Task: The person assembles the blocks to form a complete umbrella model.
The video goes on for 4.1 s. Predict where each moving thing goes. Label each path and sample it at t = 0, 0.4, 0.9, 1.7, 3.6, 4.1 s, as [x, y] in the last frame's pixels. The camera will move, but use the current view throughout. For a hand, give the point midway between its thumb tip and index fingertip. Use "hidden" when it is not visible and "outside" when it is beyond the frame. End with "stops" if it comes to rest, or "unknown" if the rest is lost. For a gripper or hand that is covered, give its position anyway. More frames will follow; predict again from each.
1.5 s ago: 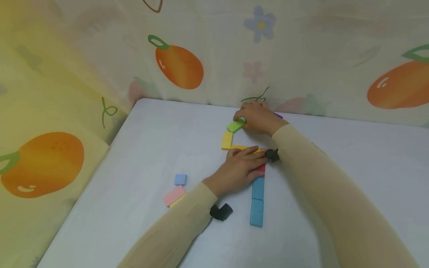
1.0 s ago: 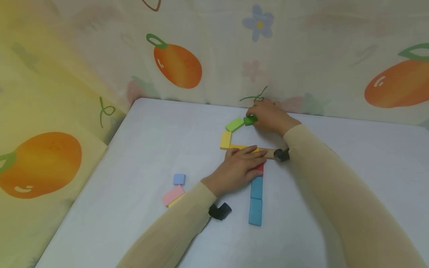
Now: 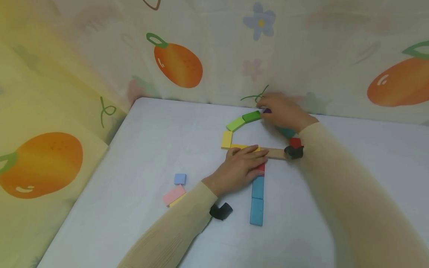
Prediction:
right hand: [256, 113] [276, 123] [280, 129] [270, 115] [268, 120] [269, 114]

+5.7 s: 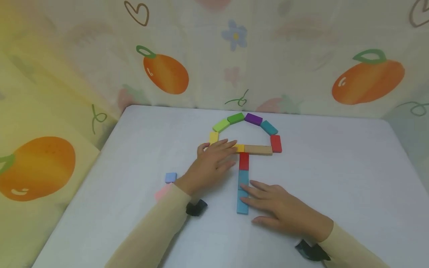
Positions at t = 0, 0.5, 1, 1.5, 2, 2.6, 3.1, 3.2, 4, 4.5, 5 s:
pale yellow rectangular block: [170, 199] [170, 199] [176, 199] [176, 199] [176, 200] [179, 205] [185, 206] [185, 206] [200, 204] [217, 210] [221, 212]
left hand: [232, 156] [181, 167] [174, 200] [175, 198] [170, 194] [175, 200] [181, 205] [181, 204] [197, 204] [214, 209] [220, 214]

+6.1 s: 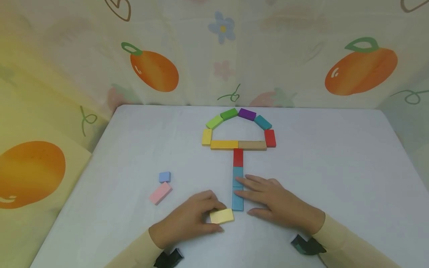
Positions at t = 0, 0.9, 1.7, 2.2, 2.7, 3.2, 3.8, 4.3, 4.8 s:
pink rectangular block: [161, 194] [161, 194] [161, 194] [161, 194] [161, 194] [163, 197] [163, 198] [168, 195] [181, 201]
left hand: [222, 221] [220, 225] [218, 214] [188, 183] [152, 173] [157, 183] [165, 197] [169, 194] [184, 201]

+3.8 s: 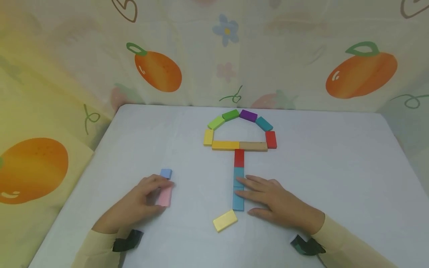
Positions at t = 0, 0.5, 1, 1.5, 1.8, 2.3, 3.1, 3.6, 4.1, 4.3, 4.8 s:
pink rectangular block: [164, 196] [169, 194] [182, 199] [192, 208] [193, 209] [201, 214] stops
left hand: [166, 196] [170, 193] [184, 200] [191, 209] [190, 208] [198, 211] [201, 212] [201, 213] [201, 213] [201, 214] [188, 193]

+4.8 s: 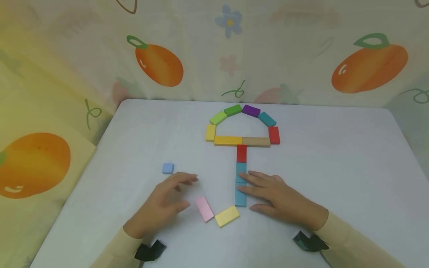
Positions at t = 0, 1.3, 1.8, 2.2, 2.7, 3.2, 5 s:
small light blue square block: [168, 168] [168, 169] [168, 169] [168, 171] [173, 172] [186, 178] [201, 189]
left hand: [190, 189] [166, 164] [168, 168] [168, 171] [170, 172] [184, 178] [198, 188]

